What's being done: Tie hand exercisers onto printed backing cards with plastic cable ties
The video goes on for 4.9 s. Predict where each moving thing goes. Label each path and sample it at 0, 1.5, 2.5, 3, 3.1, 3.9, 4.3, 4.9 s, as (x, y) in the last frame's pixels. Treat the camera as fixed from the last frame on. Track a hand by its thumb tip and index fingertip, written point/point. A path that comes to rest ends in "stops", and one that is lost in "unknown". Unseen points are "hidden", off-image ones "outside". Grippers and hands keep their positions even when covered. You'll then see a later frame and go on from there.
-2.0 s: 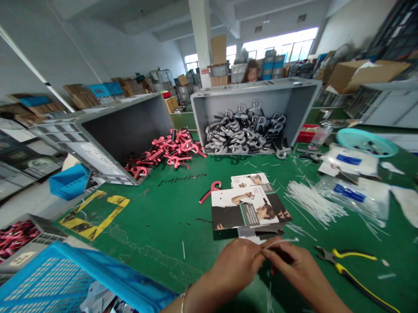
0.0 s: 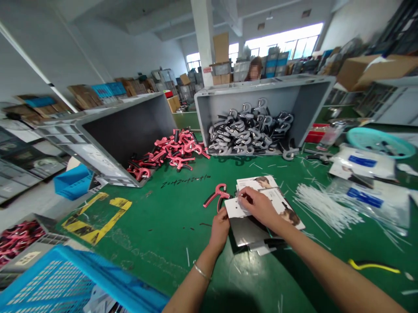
printed backing card: (246, 223) (249, 224) (270, 217) (268, 222) stops
pink and black hand exerciser: (217, 194) (217, 194) (217, 192) (258, 201) (260, 208) (261, 213) stops
white cable tie: (238, 197) (253, 194) (269, 232) stops
left hand: (237, 215)/(239, 211) (235, 205)/(234, 201) (220, 190)/(222, 187) (250, 200)/(250, 196) (252, 207)/(253, 204) (258, 205)/(261, 206) stops
right hand: (242, 199)/(240, 199) (267, 195)/(264, 196) (283, 217)/(285, 219) (275, 212)/(286, 215) (276, 219)/(287, 224) (266, 208)/(265, 213) (263, 214)/(261, 218) (265, 208)/(262, 212)

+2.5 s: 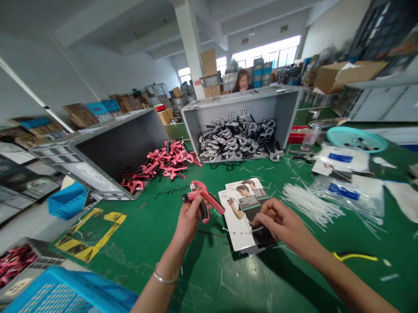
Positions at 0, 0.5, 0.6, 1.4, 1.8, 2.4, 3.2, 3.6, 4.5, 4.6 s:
printed backing card: (246, 217) (247, 222) (247, 223) (247, 225) (246, 227) (247, 226) (243, 222) stops
pink and black hand exerciser: (202, 198) (240, 204) (243, 210) (244, 216) (244, 215) (243, 215) stops
white cable tie: (248, 231) (246, 232) (246, 232) (246, 232) (246, 232) (246, 232) (239, 234) stops
left hand: (204, 196)/(208, 194) (233, 203)/(233, 200) (236, 210)/(237, 208) (242, 208)/(244, 208) (241, 209)/(244, 209) (242, 208)/(244, 209) (246, 246)/(235, 228) (231, 239)/(234, 233) (236, 235)/(238, 235) (236, 235)/(239, 236)
right hand: (257, 216)/(262, 218) (254, 213)/(264, 215) (256, 219)/(266, 223) (247, 210)/(247, 214) (246, 216)/(245, 220) (247, 210)/(244, 214) (252, 235)/(250, 236) (248, 235)/(244, 237) (248, 233)/(249, 238) (248, 233)/(248, 238)

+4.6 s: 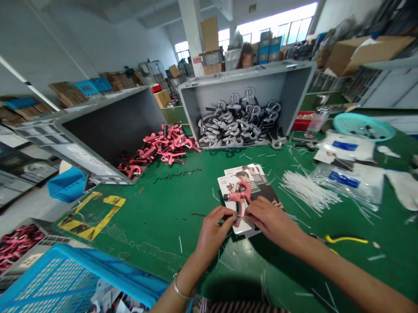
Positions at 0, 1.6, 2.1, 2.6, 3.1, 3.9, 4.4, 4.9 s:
printed backing card: (240, 204) (236, 211) (238, 209) (238, 208) (238, 207) (219, 191) (218, 190) (197, 200)
pink and black hand exerciser: (241, 197) (234, 205) (238, 203) (239, 204) (239, 204) (221, 188) (220, 189) (193, 196)
white cable tie: (238, 216) (221, 212) (228, 214) (228, 215) (227, 216) (215, 205) (222, 214) hidden
yellow-handled cutting pliers: (329, 241) (329, 241) (303, 237) (271, 232) (255, 214) (263, 236) (245, 228) (250, 282)
left hand: (235, 218)/(237, 219) (217, 214)/(216, 209) (229, 215)/(231, 212) (230, 219)/(229, 215) (229, 218)/(228, 213) (217, 204)/(218, 202) (223, 213)/(218, 202) (186, 214)/(187, 207)
right hand: (246, 216)/(247, 220) (303, 248)/(302, 224) unknown

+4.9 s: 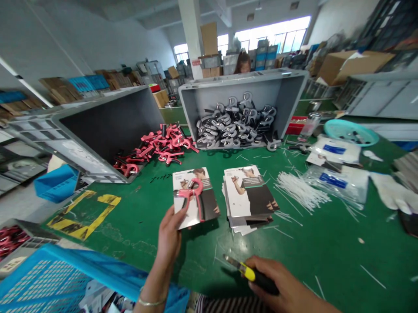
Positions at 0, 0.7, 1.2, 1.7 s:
printed backing card: (195, 197) (140, 230) stops
pink and black hand exerciser: (192, 194) (136, 229) stops
yellow-handled cutting pliers: (247, 272) (294, 215) (343, 220) (345, 221)
left hand: (185, 211)/(186, 205) (231, 241)/(228, 222) (282, 267)/(280, 240) (272, 259)/(280, 239)
right hand: (252, 280)/(248, 275) (290, 218)/(283, 212) (327, 226)/(335, 215) (329, 231)/(325, 233)

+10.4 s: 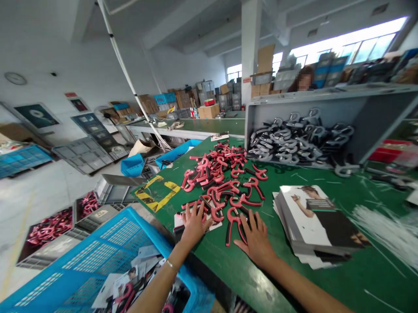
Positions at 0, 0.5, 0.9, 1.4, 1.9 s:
printed backing card: (195, 223) (204, 213) (201, 226) (183, 218) (192, 220)
pink and black hand exerciser: (199, 214) (207, 205) (201, 218) (184, 213) (191, 215)
left hand: (211, 219)/(204, 203) (230, 209)/(229, 193) (195, 231)/(195, 229) (207, 215)/(204, 207) (289, 211)/(294, 214)
right hand: (237, 239)/(241, 216) (247, 220)/(246, 206) (225, 233)/(218, 219) (265, 278)/(253, 265) (387, 241)/(366, 233)

